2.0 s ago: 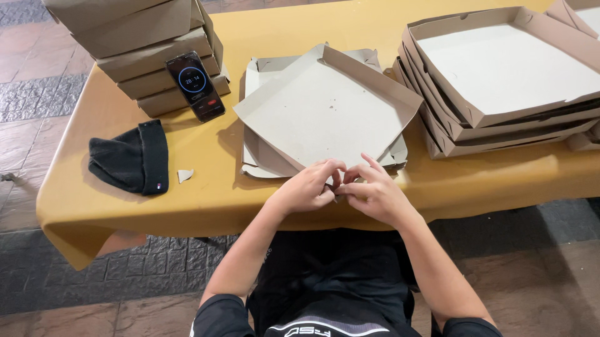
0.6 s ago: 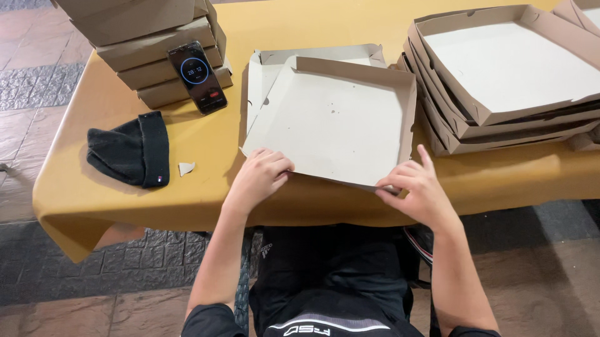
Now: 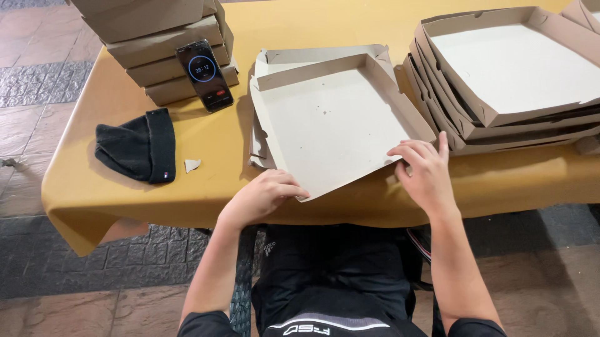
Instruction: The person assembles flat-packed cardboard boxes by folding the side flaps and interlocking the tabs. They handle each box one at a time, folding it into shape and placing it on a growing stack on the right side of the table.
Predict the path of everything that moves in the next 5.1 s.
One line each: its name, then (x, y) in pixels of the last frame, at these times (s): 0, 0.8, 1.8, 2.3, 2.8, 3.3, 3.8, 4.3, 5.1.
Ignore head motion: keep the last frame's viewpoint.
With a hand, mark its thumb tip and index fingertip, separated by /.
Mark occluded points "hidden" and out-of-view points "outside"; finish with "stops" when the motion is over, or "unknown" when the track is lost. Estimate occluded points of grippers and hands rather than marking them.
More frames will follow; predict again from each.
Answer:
brown cardboard box tray with white inside: (337, 124) (343, 117) (346, 117) (334, 129) (334, 128) (350, 122) (351, 119) (352, 115) (348, 74)
left hand: (293, 194)/(301, 197) (319, 197)/(329, 181) (318, 191)/(333, 155) (278, 174)/(277, 169) (278, 194)/(284, 195) (320, 200)/(323, 191) (327, 212)/(332, 178) (322, 194)/(326, 177) (325, 159)/(322, 153)
right hand: (400, 164)/(390, 156) (328, 198)/(324, 196) (325, 197)/(327, 181) (368, 205)/(368, 199) (408, 175)/(400, 167) (331, 199)/(323, 191) (320, 194)/(316, 187) (327, 190)/(319, 179) (396, 173)/(398, 158)

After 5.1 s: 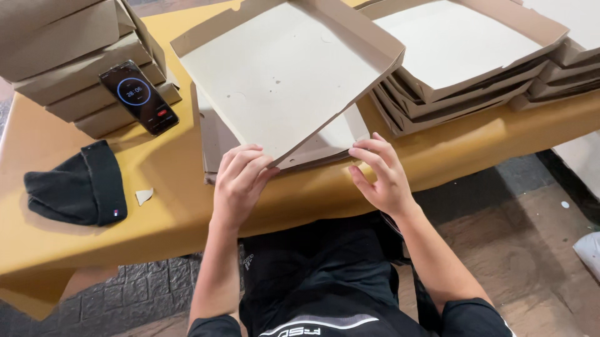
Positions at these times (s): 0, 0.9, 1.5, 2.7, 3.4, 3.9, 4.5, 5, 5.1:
brown cardboard box tray with white inside: (286, 75) (450, 24) (449, 26) (447, 32) stops
brown cardboard box tray with white inside: (328, 139) (328, 139) (328, 139) (328, 139) (271, 109) (267, 101) stops
left hand: (277, 166)/(272, 161) (429, 84)/(434, 72) (433, 93)/(444, 69) (337, 152)/(336, 131) (287, 167)/(287, 163) (289, 157)/(289, 156) (309, 145)/(306, 148) stops
right hand: (350, 166)/(348, 151) (420, 142)/(427, 126) (416, 142)/(423, 126) (374, 154)/(373, 137) (363, 127)/(366, 115) (376, 122)/(367, 117) (372, 123)/(363, 115) (363, 117)/(362, 113) (357, 121)/(360, 115)

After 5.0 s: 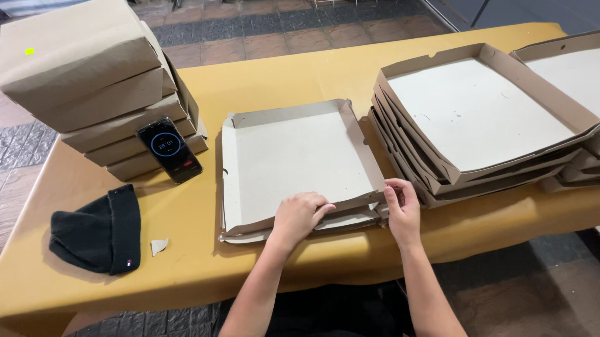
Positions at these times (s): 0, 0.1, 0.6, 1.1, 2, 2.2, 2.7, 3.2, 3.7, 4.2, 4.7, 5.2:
brown cardboard box tray with white inside: (298, 167) (297, 166) (300, 166) (297, 167) (289, 173) (288, 174) (291, 181) (298, 179) (300, 175) (304, 186) (314, 204) (295, 197)
left hand: (331, 207)/(326, 210) (332, 208)/(327, 211) (335, 208)/(331, 211) (321, 216)/(316, 216) (228, 229)/(235, 229) (228, 232)/(236, 233) (249, 244)/(248, 239) (251, 234)/(261, 221) (244, 231)/(263, 214) (234, 216)/(243, 208) (233, 223)/(232, 219) (240, 250)/(239, 251)
right hand: (387, 188)/(385, 182) (380, 190)/(383, 184) (372, 195)/(384, 183) (375, 194)/(380, 187) (243, 241)/(240, 231) (242, 239)/(243, 233) (250, 257)/(253, 255) (256, 247)/(258, 240) (255, 247)/(257, 232) (283, 270)/(271, 265) (347, 299)/(310, 272) (376, 256)/(348, 235)

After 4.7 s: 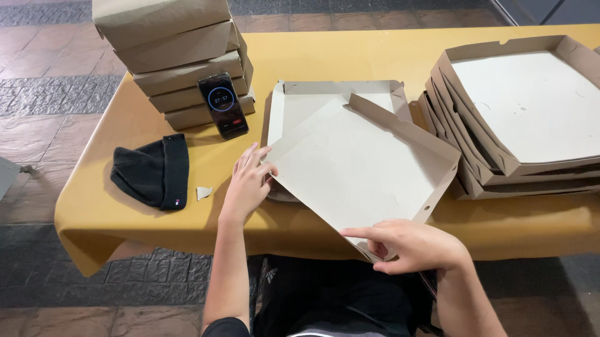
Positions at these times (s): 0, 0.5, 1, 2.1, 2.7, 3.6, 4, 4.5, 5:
brown cardboard box tray with white inside: (361, 170) (343, 161) (350, 148) (364, 143) (354, 156) (351, 152) (355, 148) (358, 148) (362, 145)
left hand: (273, 182)/(274, 178) (279, 207)/(278, 207) (317, 228)/(327, 226) (338, 224)/(355, 196) (305, 200)/(309, 196) (303, 218)/(314, 224) (327, 221)/(331, 217) (330, 226)/(334, 218) (330, 223)/(328, 216)
right hand: (378, 266)/(345, 236) (410, 234)/(385, 210) (415, 192)/(402, 178) (343, 217)/(341, 213) (348, 244)/(350, 228) (409, 198)/(401, 192) (352, 224)/(345, 216) (339, 231)/(335, 226) (335, 219)/(332, 213)

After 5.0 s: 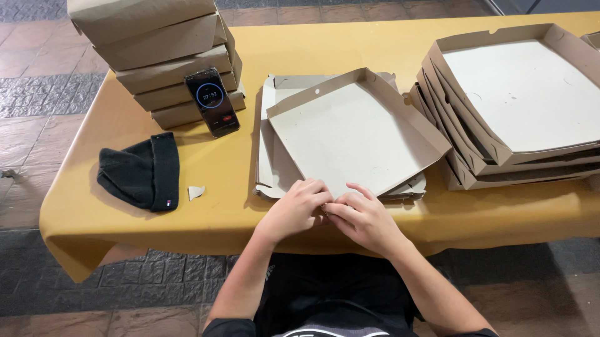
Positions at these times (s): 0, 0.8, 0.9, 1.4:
brown cardboard box tray with white inside: (354, 139) (339, 115) (350, 106) (511, 88)
left hand: (324, 218)/(322, 212) (309, 195)/(309, 193) (320, 196)/(318, 193) (441, 177)/(440, 173)
right hand: (329, 214)/(326, 208) (390, 188)/(393, 175) (403, 187)/(410, 171) (484, 181)/(520, 157)

